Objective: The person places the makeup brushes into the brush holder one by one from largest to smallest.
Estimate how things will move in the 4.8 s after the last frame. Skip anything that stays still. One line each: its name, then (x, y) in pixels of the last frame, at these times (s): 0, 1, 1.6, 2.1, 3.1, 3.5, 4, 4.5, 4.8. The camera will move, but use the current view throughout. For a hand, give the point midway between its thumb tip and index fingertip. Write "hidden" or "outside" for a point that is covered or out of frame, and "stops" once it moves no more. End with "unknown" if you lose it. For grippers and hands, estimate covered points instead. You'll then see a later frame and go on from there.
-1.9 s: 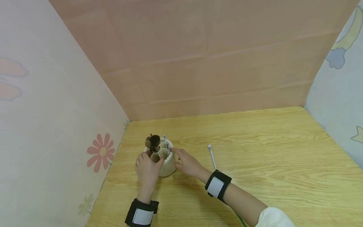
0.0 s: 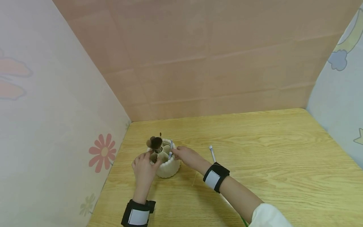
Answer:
slim white brush with lavender head: (214, 157) (214, 157) (214, 157) (214, 157) (214, 157) (214, 162) (215, 162) (213, 161) (199, 162)
left hand: (158, 157) (157, 157) (157, 156) (156, 155) (180, 157) (195, 167) (194, 168) (193, 166) (190, 163)
right hand: (177, 158) (175, 158) (176, 158) (176, 158) (208, 148) (215, 157) (216, 162) (216, 159) (201, 158)

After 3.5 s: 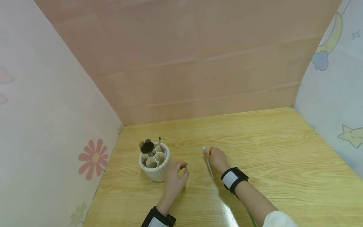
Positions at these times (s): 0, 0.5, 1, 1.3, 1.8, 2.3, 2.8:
slim white brush with lavender head: (208, 163) (209, 163) (207, 163) (192, 164) (174, 173) (174, 171) hidden
left hand: (189, 169) (189, 170) (188, 168) (184, 165) (178, 164) (179, 165) unknown
right hand: (209, 158) (210, 163) (210, 160) (196, 159) (178, 167) (178, 166) unknown

